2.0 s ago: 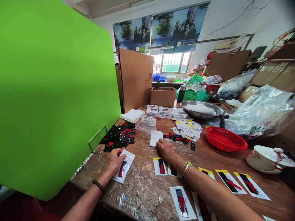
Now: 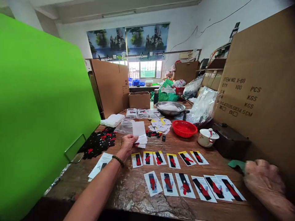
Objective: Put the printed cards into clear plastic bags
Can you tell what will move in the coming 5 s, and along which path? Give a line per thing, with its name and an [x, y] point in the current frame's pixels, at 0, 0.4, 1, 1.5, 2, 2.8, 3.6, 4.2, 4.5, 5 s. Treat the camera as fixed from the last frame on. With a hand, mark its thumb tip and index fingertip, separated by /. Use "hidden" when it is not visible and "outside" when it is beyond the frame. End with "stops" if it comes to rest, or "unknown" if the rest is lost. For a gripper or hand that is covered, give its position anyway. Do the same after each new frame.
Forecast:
clear plastic bag with white backing: [140, 132] [132, 164] [122, 183] [126, 185] [119, 194] [128, 168] [129, 168] [129, 168] [123, 168] [121, 171]
yellow-topped printed card with black and red part: [137, 160] [137, 160] [137, 160] [137, 160] [137, 160] [137, 160] [134, 164] [134, 162] [135, 161] [129, 185]
left hand: [141, 137]/[137, 139] [135, 172]/[133, 176] [122, 197]/[124, 194] [124, 196]/[123, 202] [123, 189]/[127, 185] [131, 160]/[133, 161] [133, 161]/[134, 163] [134, 161]/[134, 163] [125, 161]/[125, 162] [122, 162]/[123, 164]

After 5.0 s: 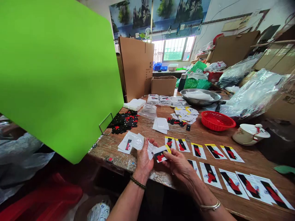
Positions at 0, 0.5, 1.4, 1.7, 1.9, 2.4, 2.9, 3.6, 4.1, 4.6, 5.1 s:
clear plastic bag with white backing: [144, 145] [146, 146] [147, 147] [148, 148] [148, 150] [152, 160] [140, 165] [131, 141] [136, 135] [135, 137] [135, 137]
yellow-topped printed card with black and red part: [161, 155] [160, 154] [152, 149] [152, 150] [152, 152] [151, 160] [139, 166] [131, 142] [136, 136] stops
clear plastic bag with white backing: [161, 124] [161, 124] [161, 124] [161, 124] [161, 124] [161, 124] [161, 124] [161, 124] [161, 124] [158, 123] [150, 137]
left hand: [148, 138]/[148, 140] [149, 139]/[151, 140] [153, 141]/[154, 141] [152, 143]/[155, 142] [154, 144]/[156, 143] [149, 154]/[146, 153] [139, 152]/[137, 156] [130, 145]/[129, 136] [136, 140]/[134, 131] [146, 143]/[147, 138] [156, 139]/[152, 138]
right hand: [163, 152]/[164, 150] [161, 152]/[164, 152] [156, 154]/[161, 154] [156, 151]/[158, 152] [158, 150]/[158, 154] [159, 158]/[159, 158] [141, 152]/[145, 156] [140, 134]/[138, 134] [163, 127]/[162, 127] [164, 126]/[161, 127] [155, 137]/[155, 140]

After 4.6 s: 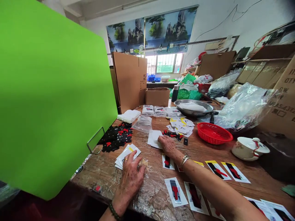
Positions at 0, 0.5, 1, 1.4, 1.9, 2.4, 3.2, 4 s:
clear plastic bag with white backing: [155, 138] [146, 159] [149, 175] [153, 176] [154, 178] [150, 182] [152, 200] [165, 200]
left hand: [142, 165]/[144, 158] [153, 163]/[148, 160] [149, 187]/[149, 186] [149, 190]/[150, 191] [142, 189]/[144, 194] [151, 195]/[152, 208] [156, 184]/[158, 183] [172, 186]/[171, 184]
right hand: [161, 141]/[159, 142] [153, 159]/[152, 162] [149, 188]/[149, 192] [150, 187]/[150, 191] [151, 189]/[148, 194] [160, 182]/[154, 177] [184, 184]/[176, 179] [180, 178]/[178, 178]

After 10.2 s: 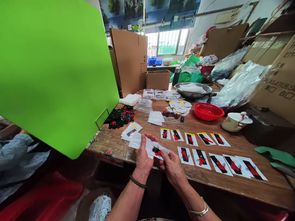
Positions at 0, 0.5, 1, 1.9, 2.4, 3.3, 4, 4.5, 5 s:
clear plastic bag with white backing: [143, 145] [143, 145] [144, 146] [146, 146] [149, 148] [146, 149] [147, 149] [147, 150] [153, 150]
left hand: [144, 134]/[146, 135] [144, 135]/[146, 135] [145, 136]/[147, 136] [147, 139]/[152, 138] [150, 141]/[154, 140] [147, 143]/[150, 140] [148, 145]/[149, 139] [149, 144]/[150, 139] [152, 144]/[154, 140]

